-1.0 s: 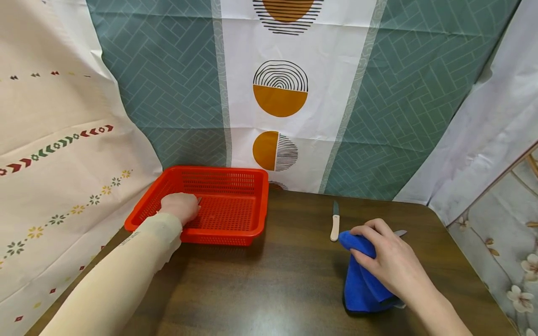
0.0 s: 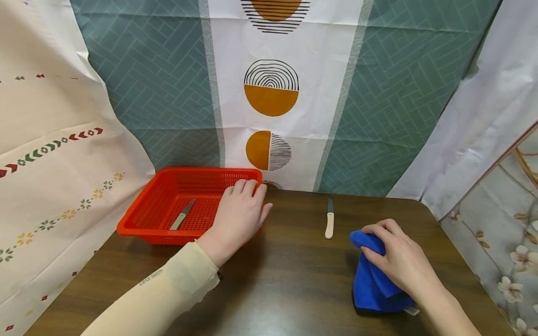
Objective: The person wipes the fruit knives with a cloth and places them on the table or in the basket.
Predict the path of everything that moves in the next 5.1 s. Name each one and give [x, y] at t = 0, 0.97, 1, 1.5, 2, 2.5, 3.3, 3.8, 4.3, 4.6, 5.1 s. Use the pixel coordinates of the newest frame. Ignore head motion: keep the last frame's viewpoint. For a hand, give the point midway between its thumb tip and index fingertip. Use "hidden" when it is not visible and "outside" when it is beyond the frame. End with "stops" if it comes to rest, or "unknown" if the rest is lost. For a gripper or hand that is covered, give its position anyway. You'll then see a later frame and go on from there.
blue cloth: [373, 276] [386, 273] [386, 273] [387, 273] [388, 273] [388, 273] [376, 271] [358, 267] [340, 268] [329, 269] [316, 270]
cream-handled fruit knife: [330, 218] [330, 218] [330, 218] [330, 218] [332, 211] [332, 214] [320, 224] [299, 236] [286, 244] [281, 247] [280, 247]
left hand: [264, 196] [324, 223] [324, 223] [329, 224] [331, 225] [323, 225] [309, 231] [288, 244] [274, 254] [268, 260] [268, 259]
right hand: [360, 243] [373, 237] [373, 237] [373, 237] [375, 236] [375, 237] [362, 234] [344, 232] [325, 233] [313, 235] [299, 236]

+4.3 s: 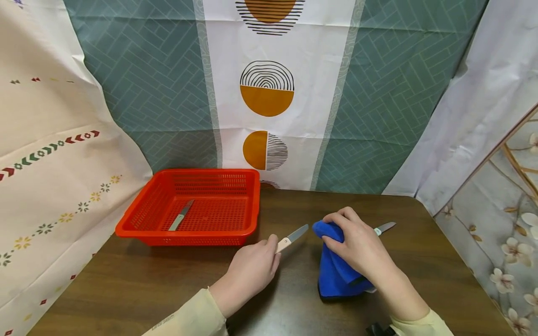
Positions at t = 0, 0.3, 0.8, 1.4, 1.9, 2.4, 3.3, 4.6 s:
blue cloth: [337, 264] [327, 266] [313, 267] [304, 271] [303, 270] [304, 268] [314, 258] [311, 260]
cream-handled fruit knife: [284, 243] [278, 246] stops
right hand: [322, 231] [310, 233] [297, 234] [286, 238] [285, 239] [287, 236] [299, 227] [297, 229]

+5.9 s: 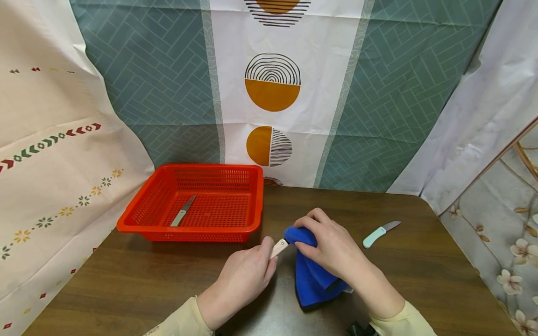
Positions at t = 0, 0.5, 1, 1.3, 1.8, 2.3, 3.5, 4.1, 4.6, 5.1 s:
blue cloth: [312, 270] [316, 264] [319, 259] [322, 257] [326, 252] [317, 258] [309, 271] [314, 263] [318, 257] [324, 251]
right hand: [293, 237] [299, 231] [304, 227] [307, 225] [314, 219] [302, 226] [290, 239] [297, 232] [304, 226] [312, 218]

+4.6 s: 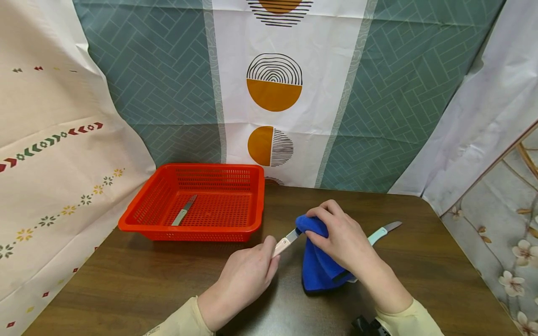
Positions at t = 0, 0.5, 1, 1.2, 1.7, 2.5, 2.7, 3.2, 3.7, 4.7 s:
blue cloth: [319, 258] [325, 251] [327, 248] [326, 248] [323, 251] [317, 261] [314, 263] [308, 270] [308, 271] [320, 258]
right hand: [305, 226] [314, 218] [317, 216] [316, 216] [313, 219] [304, 230] [300, 233] [292, 240] [292, 240] [306, 226]

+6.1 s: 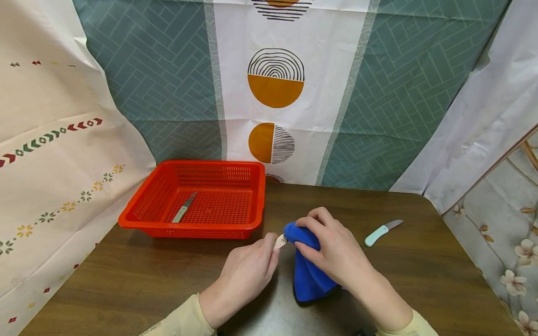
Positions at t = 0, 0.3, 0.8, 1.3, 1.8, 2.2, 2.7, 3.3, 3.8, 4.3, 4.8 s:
blue cloth: [310, 265] [308, 269] [311, 268] [317, 262] [322, 256] [327, 252] [318, 257] [309, 269] [311, 268] [315, 262] [321, 257]
right hand: [295, 237] [292, 240] [294, 239] [303, 231] [310, 224] [316, 220] [305, 227] [292, 240] [294, 239] [300, 232] [308, 226]

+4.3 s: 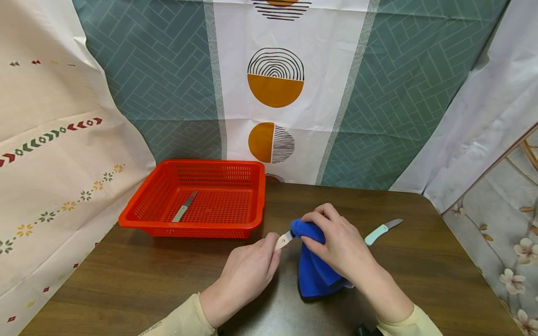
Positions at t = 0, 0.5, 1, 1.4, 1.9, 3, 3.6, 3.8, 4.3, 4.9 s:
blue cloth: [315, 261] [321, 256] [328, 252] [329, 252] [326, 247] [295, 241] [281, 243] [278, 244] [275, 247] [272, 249]
cream-handled fruit knife: [282, 241] [284, 240] [284, 239] [282, 237] [264, 230] [220, 200] [205, 193] [204, 194] [204, 199] [206, 205]
left hand: [275, 250] [275, 249] [275, 249] [270, 248] [252, 243] [208, 215] [197, 204] [197, 204] [197, 211] [198, 217]
right hand: [300, 232] [308, 225] [316, 220] [318, 220] [314, 216] [278, 209] [261, 210] [258, 213] [255, 216] [251, 217]

